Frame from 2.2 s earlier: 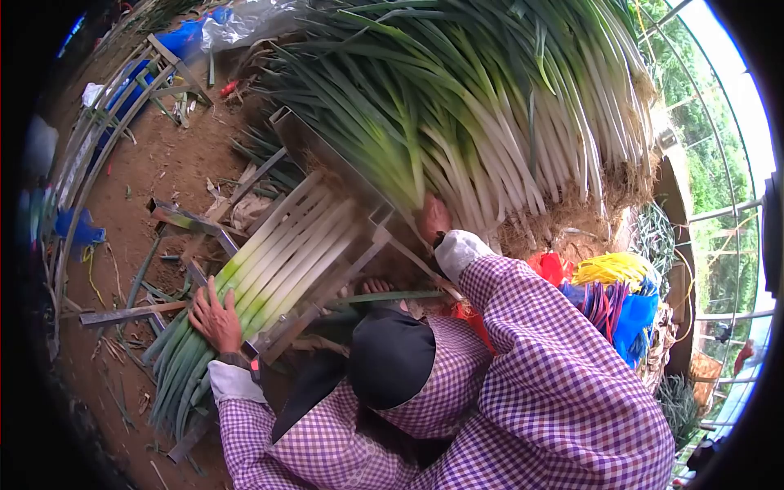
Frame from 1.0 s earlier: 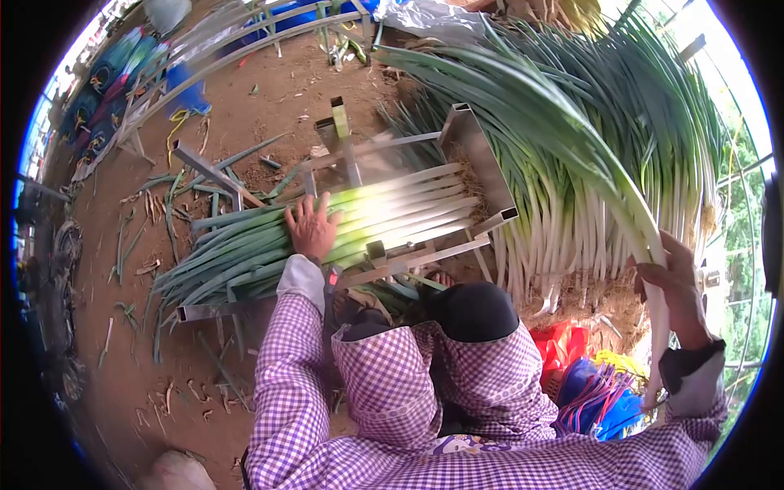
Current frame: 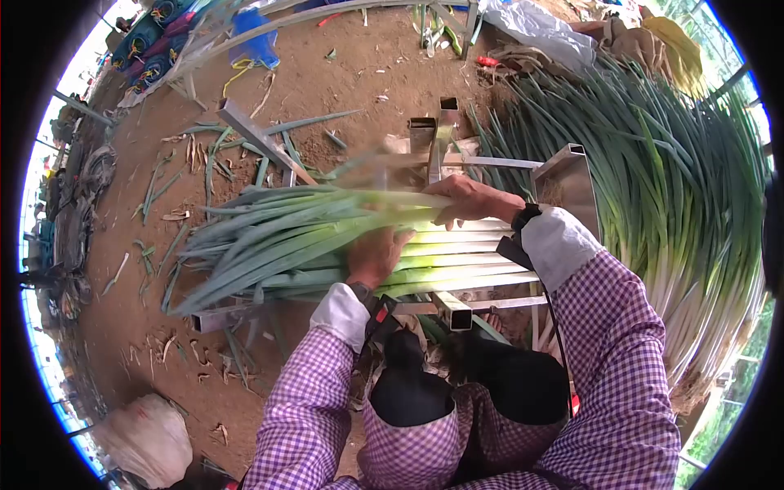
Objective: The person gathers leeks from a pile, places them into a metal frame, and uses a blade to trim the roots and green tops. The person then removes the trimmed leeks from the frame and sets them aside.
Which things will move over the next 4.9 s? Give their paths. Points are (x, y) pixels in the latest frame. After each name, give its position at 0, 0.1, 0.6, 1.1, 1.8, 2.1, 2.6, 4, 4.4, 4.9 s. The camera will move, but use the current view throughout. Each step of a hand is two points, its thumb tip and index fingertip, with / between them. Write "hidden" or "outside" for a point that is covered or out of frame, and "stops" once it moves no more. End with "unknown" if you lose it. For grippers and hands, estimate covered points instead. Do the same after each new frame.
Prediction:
long leek with green leaves: (386, 208) (391, 206) (419, 195) (410, 190) (417, 172) (414, 176) (420, 175) (409, 172) (399, 166) (398, 166)
left hand: (409, 237)/(395, 209) (412, 238)/(398, 207) (405, 235)/(397, 209) (392, 221)/(393, 201) (403, 210)/(402, 188) (404, 207)/(401, 187) (404, 199)/(402, 187) (396, 195)/(393, 193) (395, 199)/(385, 181) (392, 195)/(360, 175)
right hand: (440, 222)/(419, 206) (445, 217)/(427, 201) (459, 202)/(451, 179) (462, 202)/(455, 184) (461, 176)/(459, 168) (459, 180)/(457, 171) (465, 176)/(459, 170) (465, 176)/(464, 170) (473, 171)/(472, 168) (471, 172)/(470, 171)

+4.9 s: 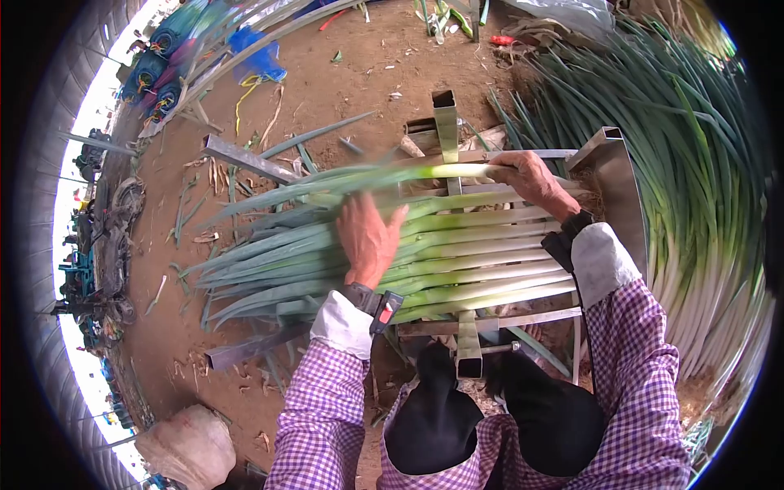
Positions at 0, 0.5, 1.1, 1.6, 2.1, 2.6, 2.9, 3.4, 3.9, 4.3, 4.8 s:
long leek with green leaves: (410, 173) (413, 188) (420, 190) (430, 194) (433, 183) stops
long leek with green leaves: hidden hidden hidden hidden hidden hidden (725, 270) (716, 253) (711, 230) (732, 233) hidden
left hand: (404, 209)/(367, 190) (377, 207)/(358, 203) (401, 198)/(386, 171) (428, 204)/(418, 186) (424, 209)/(421, 185) stops
right hand: (492, 174)/(491, 171) (485, 185)/(484, 180) (485, 189)/(486, 183) (522, 206)/(529, 190) (525, 206)/(531, 184) (550, 267)/(559, 237) (683, 326)/(683, 316) (696, 330)/(709, 324) (700, 330)/(707, 327) (713, 341)/(709, 319) unknown

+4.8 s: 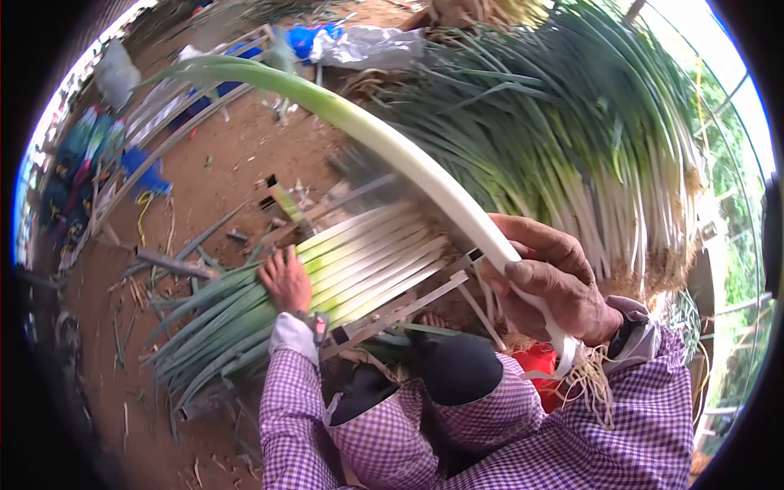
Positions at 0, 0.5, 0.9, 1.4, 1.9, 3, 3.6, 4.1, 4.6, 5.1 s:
long leek with green leaves: (349, 119) (289, 256) (299, 237) (302, 236) (307, 238) (290, 250) (295, 244) stops
left hand: (297, 259)/(289, 246) (299, 262)/(289, 253) (298, 258)/(287, 244) (298, 258)/(288, 245) (299, 258)/(288, 245) (309, 259)/(288, 240) (257, 242)/(243, 233) (242, 262)/(228, 267) (212, 277)/(202, 284) (312, 287)/(284, 259)
right hand: (512, 269)/(473, 218) (343, 235)/(334, 230) (364, 206)/(356, 203) (325, 228)/(321, 219) (331, 219)/(330, 215) (328, 236)/(324, 217) stops

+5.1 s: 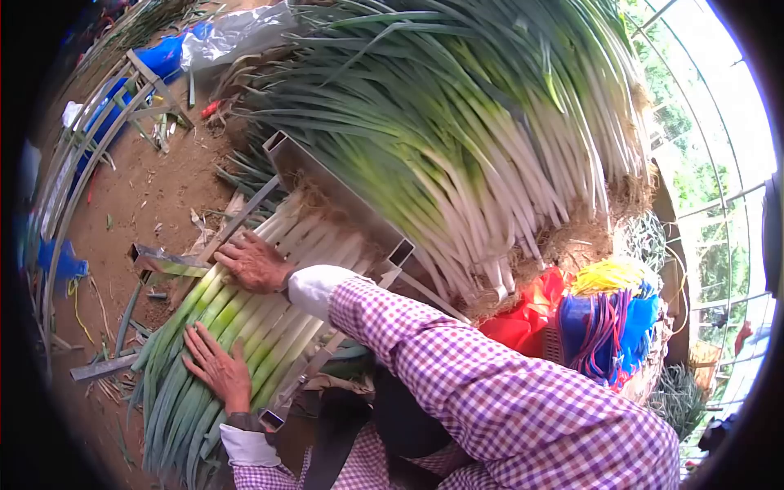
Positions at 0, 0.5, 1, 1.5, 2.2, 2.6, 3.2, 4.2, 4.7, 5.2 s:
bunch of leeks: hidden hidden (504, 146) (503, 134) (491, 140) (483, 146) (516, 144) (519, 158) (511, 161) (497, 154)
left hand: (236, 340)/(194, 324) (234, 337)/(194, 322) (221, 349)/(192, 307) (564, 336)/(552, 305) (574, 343)/(565, 316) (572, 346)/(562, 317) (578, 331)/(570, 310) (539, 212)/(549, 227) (537, 226)/(539, 231) (514, 225)/(515, 227)
right hand: (228, 281)/(216, 255) (308, 325)/(293, 285) (534, 212)/(532, 204) (523, 220)/(542, 194) (518, 216)/(534, 199) (508, 215)/(525, 204) (544, 226)/(539, 203) (554, 244)/(547, 238) (570, 234)/(564, 227) (556, 244)/(552, 243)

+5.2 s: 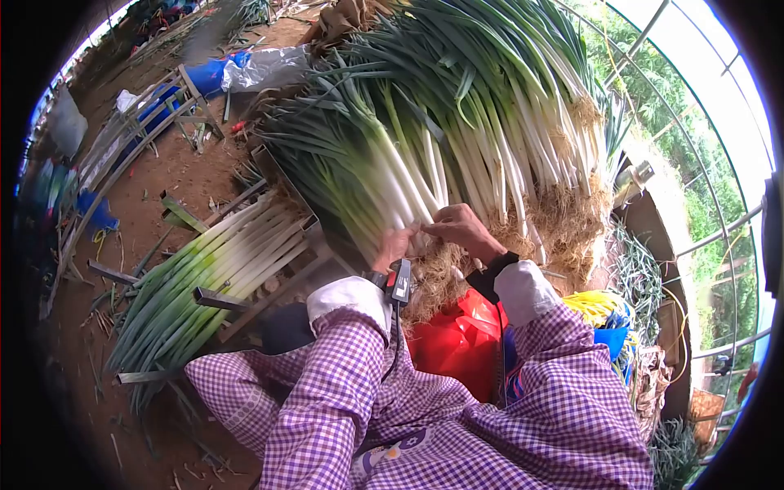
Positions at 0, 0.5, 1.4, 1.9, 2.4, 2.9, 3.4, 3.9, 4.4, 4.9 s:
bunch of leeks: (386, 159) (393, 175) (386, 173) (387, 179) (380, 182) (394, 234) (398, 244) (408, 267) (399, 265) (314, 250)
left hand: (413, 220)/(418, 224) (411, 214)/(419, 220) (401, 211)/(422, 218) (410, 217)/(417, 221) (411, 222)/(412, 230) (384, 221)/(402, 218) (380, 230)/(396, 228) (400, 244)/(415, 235) (398, 250)/(407, 243) (294, 253)/(320, 220)
right hand: (427, 227)/(433, 231) (447, 246)/(450, 249) (426, 231)/(428, 239) (427, 260)/(443, 266) (417, 258)/(425, 260) (471, 366)/(467, 362) (461, 388)/(459, 380) (468, 405)/(464, 394) (460, 405)/(459, 377) (453, 374)/(446, 346)

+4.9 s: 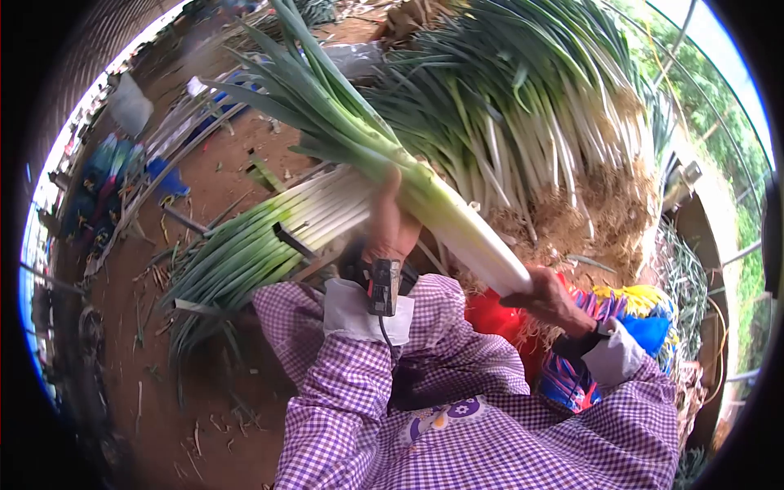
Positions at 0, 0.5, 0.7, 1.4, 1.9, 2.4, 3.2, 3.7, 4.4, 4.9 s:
bunch of leeks: (398, 174) (205, 171) (181, 200) (139, 212) (258, 200) (257, 200) (261, 201) (257, 194) (259, 200) (265, 199)
left hand: (385, 168)/(404, 154) (128, 193)/(141, 176) (119, 232)/(126, 221) (81, 242)/(84, 240) (215, 220)/(223, 216) (227, 216)/(236, 224) (254, 207)/(245, 192) (247, 206)/(239, 192) (253, 226)/(244, 208) (254, 227)/(246, 208)
right hand: (504, 306)/(499, 280) (345, 180)/(341, 160) (279, 179)/(273, 167) (206, 191)/(198, 185) (330, 167)/(323, 162) (331, 165)/(327, 160) (334, 171)/(330, 167) (320, 161)/(316, 154) (332, 173)/(330, 169) (339, 175)/(337, 171)

